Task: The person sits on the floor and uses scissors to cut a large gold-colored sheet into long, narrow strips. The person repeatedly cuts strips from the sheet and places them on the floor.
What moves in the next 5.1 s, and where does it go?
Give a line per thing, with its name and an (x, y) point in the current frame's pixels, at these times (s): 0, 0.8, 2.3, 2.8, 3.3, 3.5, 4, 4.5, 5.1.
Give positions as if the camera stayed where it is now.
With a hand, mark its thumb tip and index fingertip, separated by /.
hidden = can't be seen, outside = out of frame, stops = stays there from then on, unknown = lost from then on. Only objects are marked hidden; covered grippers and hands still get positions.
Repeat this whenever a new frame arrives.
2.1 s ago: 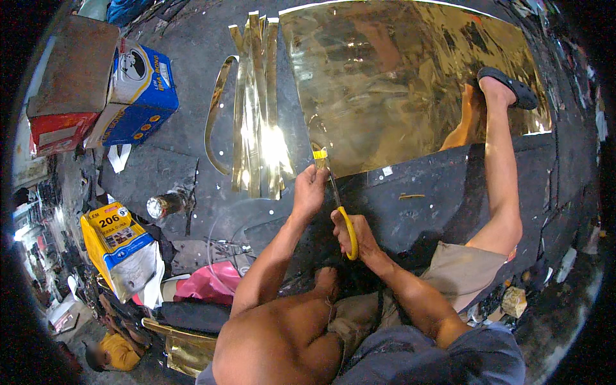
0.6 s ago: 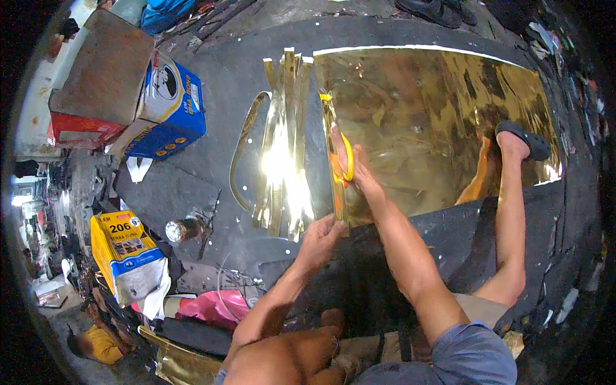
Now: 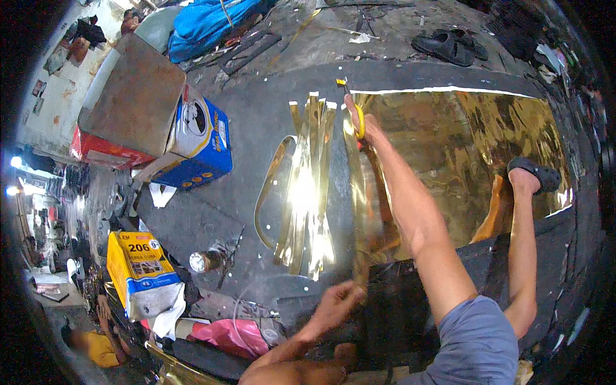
scissors with yellow and red handles: (352, 108) (384, 314) (379, 290) (380, 286) (377, 252) (376, 223) (368, 142) (360, 109) (382, 125)
large gold sheet: (460, 162) (465, 187) (461, 189) (461, 188) (461, 187) (464, 186) (482, 172) stops
narrow gold strip: (357, 193) (324, 196) (324, 196) (324, 196) hidden hidden hidden hidden hidden
narrow gold strip: hidden hidden hidden hidden hidden hidden (369, 189) (365, 192) (337, 179)
left hand: (352, 284)/(352, 286) (367, 238)/(365, 242) (370, 255)/(370, 260) (373, 256)/(377, 257) (371, 255)/(375, 258) (374, 256)/(378, 259) (374, 265)/(377, 269) (368, 281)/(367, 289) (327, 254)/(310, 240)
right hand: (348, 102)/(353, 133) (388, 317)/(374, 332) (374, 295)/(371, 311) (378, 289)/(376, 312) (378, 253)/(371, 272) (371, 227)/(373, 245) (364, 136)/(364, 155) (358, 105)/(360, 137) (379, 123)/(375, 151)

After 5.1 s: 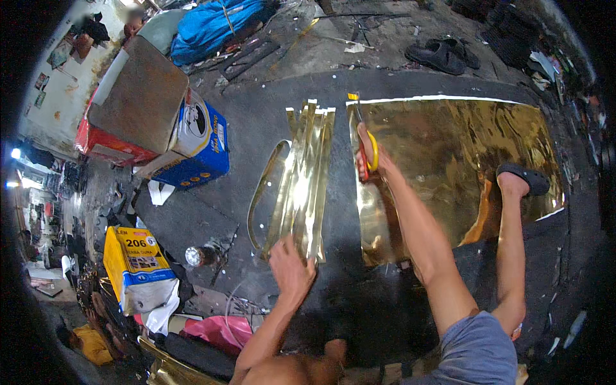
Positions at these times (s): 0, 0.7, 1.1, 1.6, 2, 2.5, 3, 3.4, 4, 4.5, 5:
scissors with yellow and red handles: (362, 131) (370, 300) (374, 290) (372, 288) (372, 275) (363, 217) (353, 135) (350, 109) (387, 192) (380, 307) (382, 286)
large gold sheet: (458, 171) (452, 188) (452, 187) (448, 185) (445, 182) (446, 176) (455, 168) (455, 168) (455, 168) (454, 182) (455, 183)
narrow gold strip: (319, 183) (313, 196) (313, 196) (313, 196) (313, 196) hidden hidden hidden hidden hidden hidden
narrow gold strip: hidden hidden hidden hidden hidden hidden (358, 189) (355, 186) (322, 189) stops
left hand: (310, 255)/(294, 242) (355, 236)/(354, 240) (366, 253)/(363, 261) (363, 256)/(365, 262) (365, 255)/(370, 257) (366, 256)/(368, 260) (364, 268)/(366, 271) (357, 274)/(358, 282) (349, 251)/(342, 238) (365, 235)/(362, 238) (372, 250)/(367, 255)
right hand: (359, 129)/(356, 156) (372, 302)/(362, 324) (370, 293)/(369, 312) (367, 292)/(370, 315) (369, 278)/(369, 301) (360, 216)/(363, 234) (348, 131)/(349, 155) (344, 112)/(347, 140) (389, 190)/(380, 218) (384, 310)/(373, 329) (379, 287)/(375, 307)

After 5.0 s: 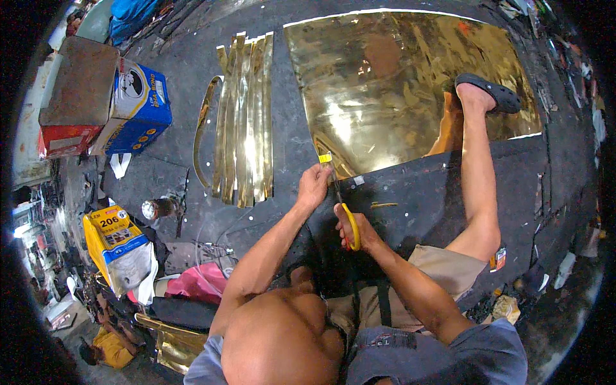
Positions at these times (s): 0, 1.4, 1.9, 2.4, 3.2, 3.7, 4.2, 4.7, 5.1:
scissors with yellow and red handles: (343, 205) (327, 137) (305, 60) (300, 30) (305, 30) (332, 35) (360, 228) (355, 204) (352, 202)
large gold sheet: (409, 90) (404, 80) (417, 70) (417, 70) (417, 70) (417, 70) (415, 87) stops
narrow gold strip: hidden hidden (302, 95) (293, 90) (285, 76) (284, 96) stops
left hand: (328, 167)/(326, 174) (328, 167)/(334, 169) (325, 177)/(329, 183) (308, 185)/(310, 195) (298, 166)/(286, 139) (316, 162)/(301, 142) (330, 147)/(328, 153) (332, 147)/(330, 158) (336, 164)/(334, 171)
right hand: (338, 206)/(341, 230) (319, 139)/(325, 153) (300, 56)/(307, 82) (291, 26)/(301, 55) (305, 20)/(304, 48) (334, 26)/(323, 59) (366, 224)/(357, 249) (351, 205)/(351, 230) (346, 204)/(351, 229)

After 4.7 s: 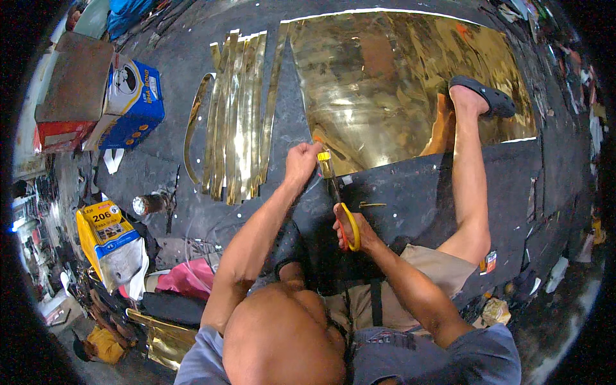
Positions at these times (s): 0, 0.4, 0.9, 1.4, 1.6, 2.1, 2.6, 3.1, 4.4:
scissors with yellow and red handles: (342, 204) (339, 202) (339, 201) (326, 156) (321, 125) (305, 47) (297, 29) (331, 77) (349, 202)
large gold sheet: (409, 89) (408, 88) (405, 85) (400, 81) (401, 80) (408, 70) (408, 70) (408, 70) (415, 87)
narrow gold strip: hidden hidden hidden hidden hidden (300, 83) (289, 82) (277, 97) (277, 97)
left hand: (320, 146)/(317, 157) (323, 164)/(322, 170) (325, 163)/(329, 168) (325, 161)/(330, 166) (325, 163)/(328, 170) (321, 168)/(324, 174) (306, 175)/(309, 188) (307, 166)/(296, 148) (332, 164)/(330, 175)
right hand: (337, 205)/(338, 230) (332, 204)/(337, 229) (334, 202)/(341, 233) (322, 163)/(324, 172) (318, 118)/(323, 148) (298, 41)/(302, 69) (290, 21)/(293, 50) (339, 69)/(331, 104) (346, 203)/(346, 228)

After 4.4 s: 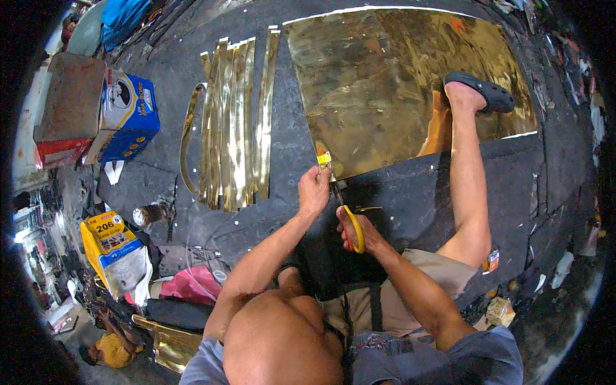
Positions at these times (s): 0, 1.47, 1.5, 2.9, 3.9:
scissors with yellow and red handles: (344, 206) (325, 128) (322, 124) (334, 59) (416, 228)
large gold sheet: (406, 87) (405, 79) (403, 78) (409, 71) (411, 74)
narrow gold strip: hidden (311, 114) (308, 110) (273, 92) hidden
left hand: (326, 169)/(325, 179) (326, 170)/(327, 182) (326, 171)/(327, 184) (289, 161)/(278, 130) (330, 94)/(327, 103)
right hand: (340, 208)/(342, 232) (316, 129)/(323, 152) (314, 123)/(322, 149) (342, 52)/(325, 82) (438, 238)/(391, 255)

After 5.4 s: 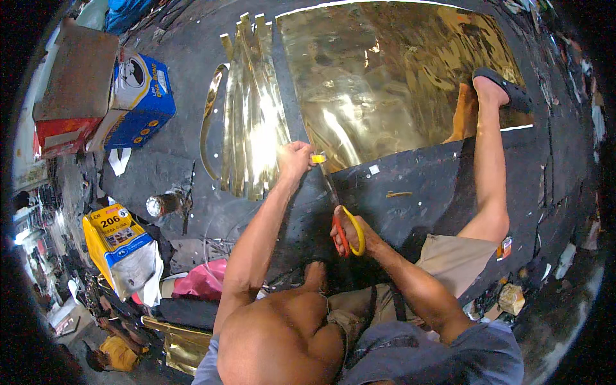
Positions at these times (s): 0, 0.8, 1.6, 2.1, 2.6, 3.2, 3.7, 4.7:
scissors with yellow and red handles: (339, 207) (336, 204) (334, 193) (330, 174) (311, 111) (288, 31) (284, 20) (349, 219)
large gold sheet: (400, 82) (399, 82) (396, 81) (393, 79) (391, 67) (404, 62) (404, 62) (408, 77)
narrow gold strip: hidden hidden hidden hidden (296, 100) (288, 83) (272, 91) (277, 107)
left hand: (310, 148)/(312, 152) (319, 165)/(314, 175) (320, 159)/(323, 171) (321, 159)/(325, 167) (318, 160)/(322, 170) (310, 168)/(311, 178) (282, 181)/(287, 193) (322, 145)/(320, 146)
right hand: (340, 208)/(336, 236) (332, 208)/(338, 233) (329, 197)/(337, 223) (320, 186)/(332, 206) (307, 116)/(314, 129) (282, 27)/(286, 58) (282, 22)/(288, 45) (353, 219)/(345, 247)

